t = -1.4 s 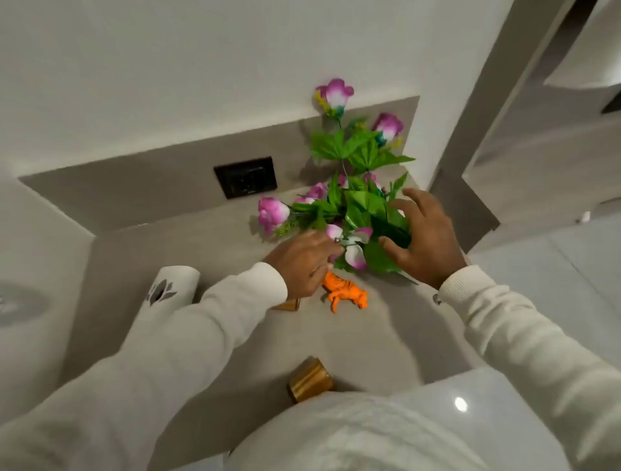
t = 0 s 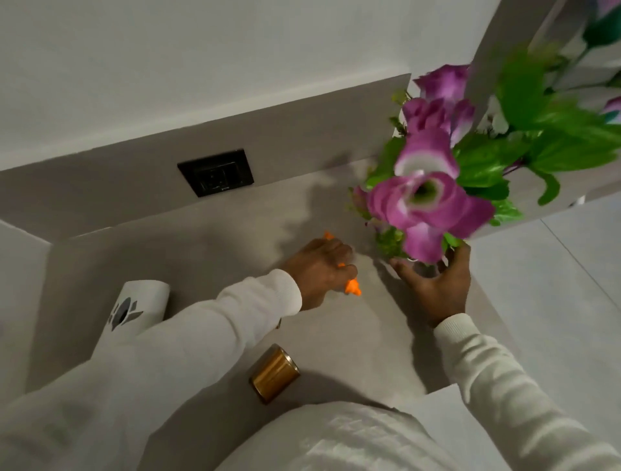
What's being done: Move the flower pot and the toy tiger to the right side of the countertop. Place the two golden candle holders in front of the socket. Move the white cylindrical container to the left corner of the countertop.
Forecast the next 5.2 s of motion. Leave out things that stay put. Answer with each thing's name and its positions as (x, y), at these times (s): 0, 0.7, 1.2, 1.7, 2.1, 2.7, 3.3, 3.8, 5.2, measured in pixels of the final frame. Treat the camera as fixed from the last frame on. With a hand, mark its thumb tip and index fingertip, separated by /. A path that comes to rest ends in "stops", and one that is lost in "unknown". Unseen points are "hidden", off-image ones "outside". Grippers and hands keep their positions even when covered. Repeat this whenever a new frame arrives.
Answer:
white pot with purple flowers: (437, 209) (410, 157) (386, 145) stops
orange toy tiger: (342, 266) (332, 219) (325, 197) stops
golden candle holder: (267, 312) (267, 312) (267, 312) (262, 303) (268, 271) (272, 262) (253, 194) stops
golden candle holder: (274, 374) (274, 374) (274, 374) (282, 362) (239, 329) (225, 293) (208, 207) stops
white cylindrical container with lotus logo: (129, 319) (129, 319) (129, 319) (129, 319) (129, 319) (129, 319) (129, 319) (130, 337) (11, 235)
left hand: (325, 281)/(344, 279) (341, 210)/(327, 214) (305, 205)/(295, 199) (299, 384)/(280, 351) (261, 340)/(234, 315) (245, 302)/(217, 283) (225, 215)/(200, 204) (160, 333)/(115, 314) (83, 239)/(34, 263)
right hand: (394, 259)/(436, 236) (385, 211)/(420, 190) (375, 207)/(424, 187) (261, 311)/(262, 291) (258, 295)/(263, 266) (257, 281)/(268, 249) (242, 208)/(257, 184) (195, 324)/(198, 287) (144, 308)/(138, 268)

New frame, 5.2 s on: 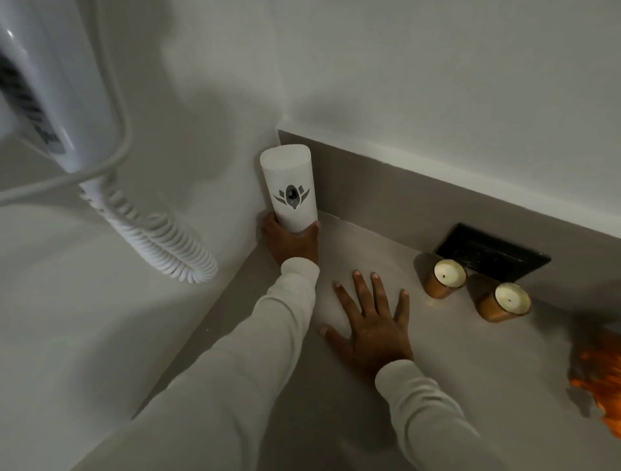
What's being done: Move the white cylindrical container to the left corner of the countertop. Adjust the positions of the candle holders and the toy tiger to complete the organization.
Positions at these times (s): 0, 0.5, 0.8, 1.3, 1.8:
golden candle holder: (504, 303) (504, 303) (504, 303) (512, 298) (518, 298)
golden candle holder: (445, 279) (445, 279) (445, 279) (444, 273) (444, 265)
left hand: (322, 224)/(280, 217) (316, 228)/(269, 219) (386, 299)/(372, 275) (458, 288)/(434, 260) (447, 315)/(427, 278)
right hand: (326, 324)/(342, 280) (334, 326)/(345, 283) (406, 349)/(424, 340) (492, 307)/(515, 308) (486, 348)/(510, 337)

